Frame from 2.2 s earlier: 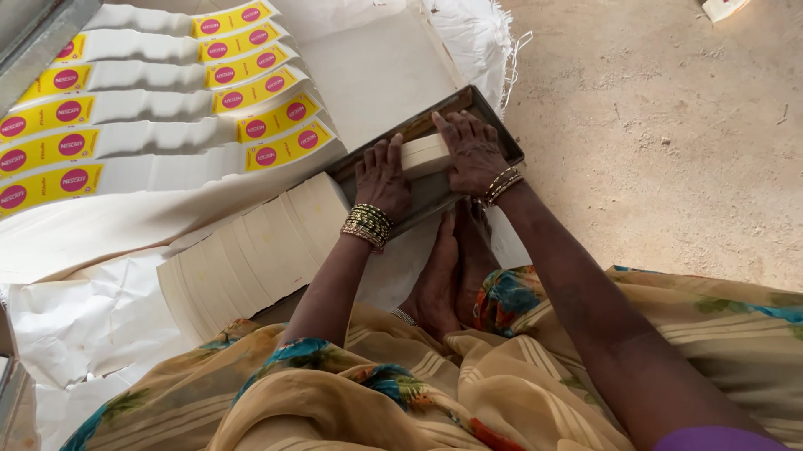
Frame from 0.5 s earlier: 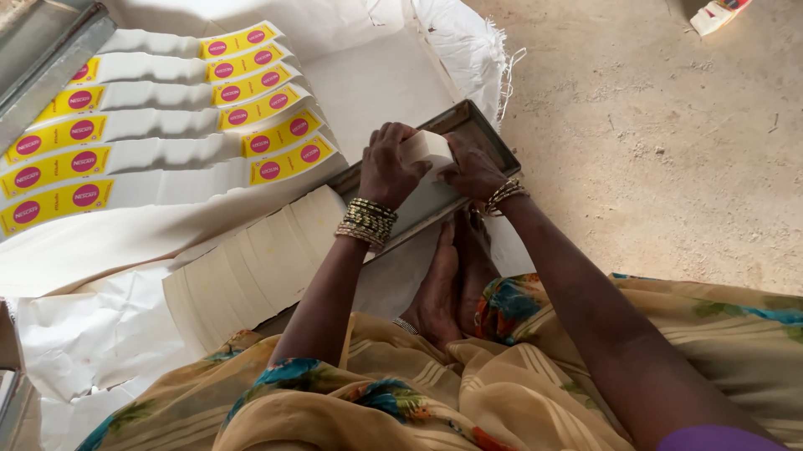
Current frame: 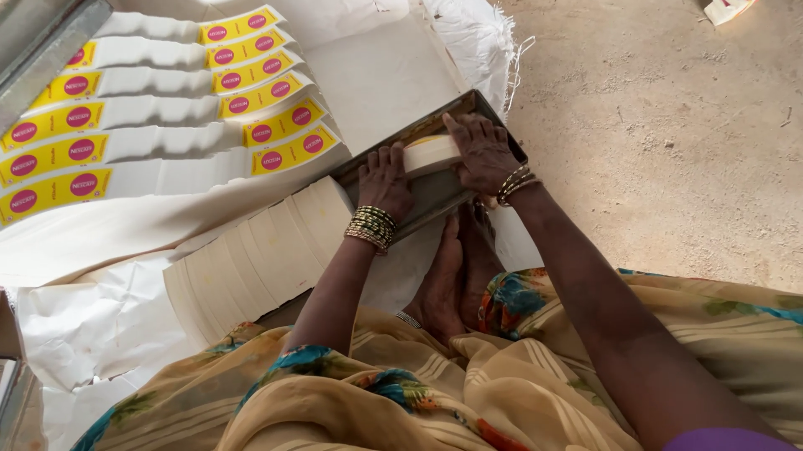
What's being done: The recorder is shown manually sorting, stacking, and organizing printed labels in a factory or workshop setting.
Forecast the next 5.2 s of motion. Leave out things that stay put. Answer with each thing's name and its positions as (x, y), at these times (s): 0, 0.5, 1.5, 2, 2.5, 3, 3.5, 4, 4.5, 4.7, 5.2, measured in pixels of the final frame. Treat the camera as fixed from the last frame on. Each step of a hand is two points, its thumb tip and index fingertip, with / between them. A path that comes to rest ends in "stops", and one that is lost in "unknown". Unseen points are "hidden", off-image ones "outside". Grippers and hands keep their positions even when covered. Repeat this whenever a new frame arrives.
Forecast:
stack of yellow printed labels: (430, 154) (423, 153) (417, 134) (406, 155) (371, 206) (374, 216) (380, 206) (379, 206) (391, 202) (392, 199) hidden
left hand: (408, 180)/(401, 145) (412, 186)/(394, 160) (393, 162)/(384, 147) (406, 231)/(394, 201) (397, 326)/(385, 325) (329, 246)/(323, 243) (292, 231)/(295, 234) (295, 225)/(301, 224) (296, 224)/(300, 223) (297, 220)/(301, 220) (304, 222)/(310, 224)
right hand: (458, 170)/(448, 116) (431, 161)/(432, 99) (468, 148)/(488, 122) (407, 162)/(422, 150) (371, 216)/(385, 189) (351, 215)/(380, 173) (346, 198)/(380, 164) (350, 195)/(336, 169) (362, 197)/(353, 168) (379, 177)/(387, 145) (385, 142)/(393, 115)

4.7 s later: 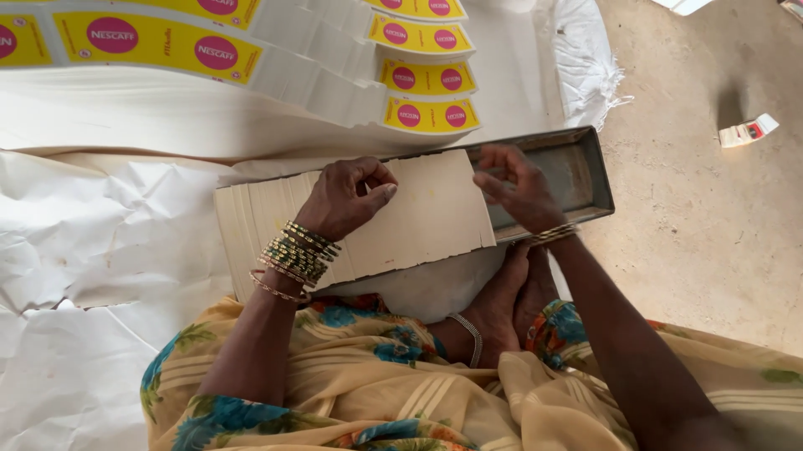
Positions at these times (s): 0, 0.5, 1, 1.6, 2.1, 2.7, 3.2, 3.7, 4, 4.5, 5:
stack of yellow printed labels: hidden outside outside outside outside (411, 3) (450, 6) outside (455, 23) (786, 202) (653, 297)
left hand: (391, 188)/(386, 186) (402, 194)/(396, 197) (399, 199)/(394, 200) (403, 205)/(397, 206) (402, 207)/(396, 207) (407, 215)/(398, 216) (352, 26)/outside (344, 22)/outside (347, 26)/outside (376, 29)/outside (466, 195)/(462, 193)
right hand: (480, 173)/(491, 141) (510, 142)/(519, 114) (443, 78)/(424, 16) (423, 62)/(398, 15) (435, 42)/(419, 12) (407, 39)/outside (379, 39)/outside (397, 23)/(393, 16) (412, 50)/(391, 14) (581, 150)/(568, 113) (529, 214)/(505, 180)

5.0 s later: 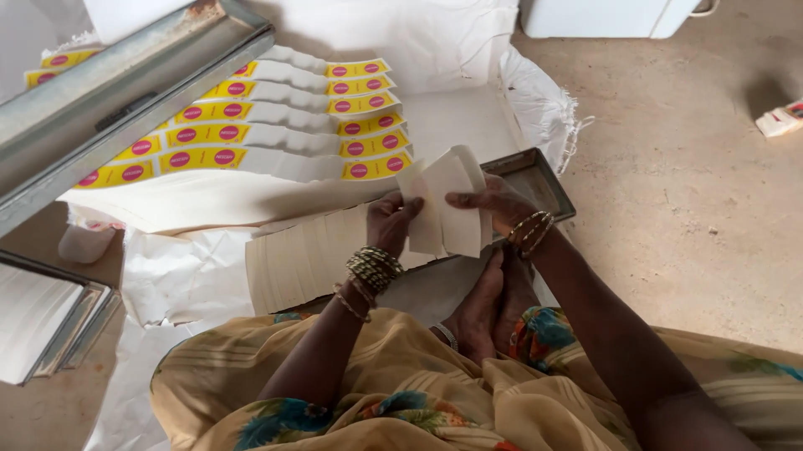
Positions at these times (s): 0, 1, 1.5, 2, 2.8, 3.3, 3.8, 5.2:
stack of yellow printed labels: (445, 204) (447, 189) (479, 200) (474, 181) (483, 178) (477, 192) (496, 165) (401, 210)
left hand: (418, 200)/(422, 202) (433, 191)/(416, 177) (460, 220)/(459, 187) (466, 207)/(460, 188) (472, 185)/(460, 174) (450, 205)/(453, 191) (468, 194)/(467, 185) (335, 191)/(333, 198)
right hand: (451, 198)/(444, 181) (445, 207)/(451, 187) (498, 212)/(490, 183) (473, 191)/(475, 153) (492, 197)/(498, 179) (502, 204)/(494, 182) (506, 158)/(490, 172) (395, 133)/(410, 118)

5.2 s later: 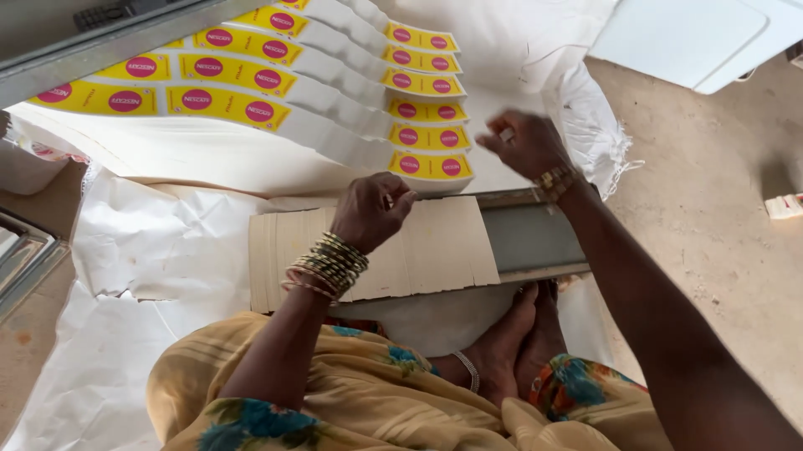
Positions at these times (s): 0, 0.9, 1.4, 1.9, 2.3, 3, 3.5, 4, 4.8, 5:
thick stack of yellow printed labels: (423, 60) (423, 60) (417, 56) outside (433, 61) (441, 24) (448, 33) (541, 129) (477, 264) (451, 256)
left hand: (411, 197)/(402, 202) (387, 194)/(381, 202) (400, 208)/(401, 197) (349, 139)/(332, 100) (372, 148)/(347, 102) (395, 70)/(393, 37) (394, 80)/(392, 43) (383, 89)/(380, 50) (444, 245)/(439, 226) (427, 240)/(422, 222)
right hand: (477, 141)/(494, 128) (434, 83)/(413, 46) (415, 81)/(400, 47) (424, 40)/(425, 31) (422, 77)/(412, 48) (429, 80)/(425, 77) (427, 60)/(424, 57) (542, 152)/(547, 119) (496, 276)/(478, 251) (458, 266)/(457, 250)

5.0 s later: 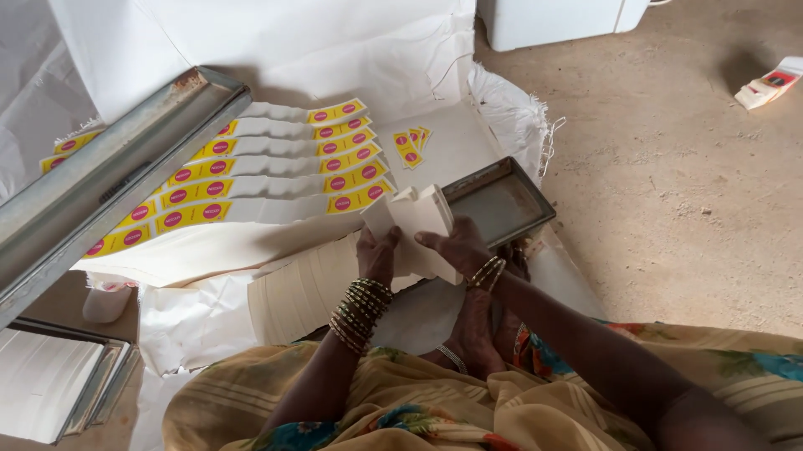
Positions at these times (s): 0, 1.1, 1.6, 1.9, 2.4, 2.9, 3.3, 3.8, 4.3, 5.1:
thick stack of yellow printed labels: (414, 232) (424, 227) (403, 205) (383, 190) (453, 180) (398, 221) (400, 214) (444, 162) (480, 202) (477, 196)
left hand: (397, 228)/(392, 217) (384, 212)/(399, 211) (404, 209)/(395, 197) (389, 207)/(390, 190) (351, 194)/(367, 187) (380, 218)/(387, 205) (358, 200)/(385, 187) (441, 185)/(389, 140) (462, 230)/(460, 175) (472, 220)/(464, 176)
right hand: (421, 237)/(423, 227) (425, 227)/(420, 214) (409, 217)/(424, 198) (395, 222)/(415, 177) (450, 167)/(449, 160) (386, 215)/(386, 190) (390, 204)/(393, 183) (458, 197)/(470, 149) (498, 224)/(488, 164) (488, 220)/(475, 162)

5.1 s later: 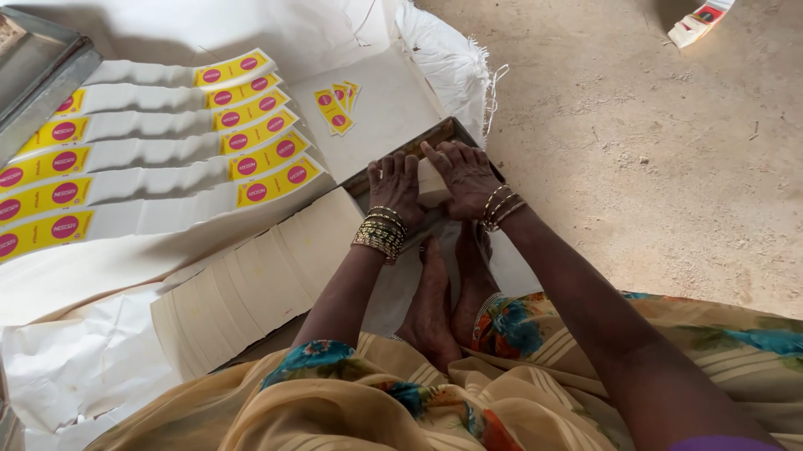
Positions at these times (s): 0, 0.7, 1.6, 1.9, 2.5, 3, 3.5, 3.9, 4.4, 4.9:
thick stack of yellow printed labels: (430, 182) (426, 160) (434, 160) (438, 166) (439, 171) (441, 164) (438, 173) (437, 177) (442, 173) (445, 172)
left hand: (426, 209)/(414, 160) (417, 202)/(399, 164) (435, 188)/(420, 141) (433, 192)/(424, 144) (424, 199)/(416, 143) (433, 202)/(418, 161) (425, 197)/(416, 141) (425, 201)/(417, 165) (448, 193)/(432, 155) (457, 203)/(438, 135)
right hand: (445, 207)/(426, 143) (438, 183)/(429, 115) (444, 196)/(446, 148) (450, 200)/(445, 142) (460, 198)/(443, 128) (466, 178)/(437, 124) (453, 200)/(447, 132) (464, 202)/(454, 155) (453, 206)/(456, 159) (453, 203)/(454, 156)

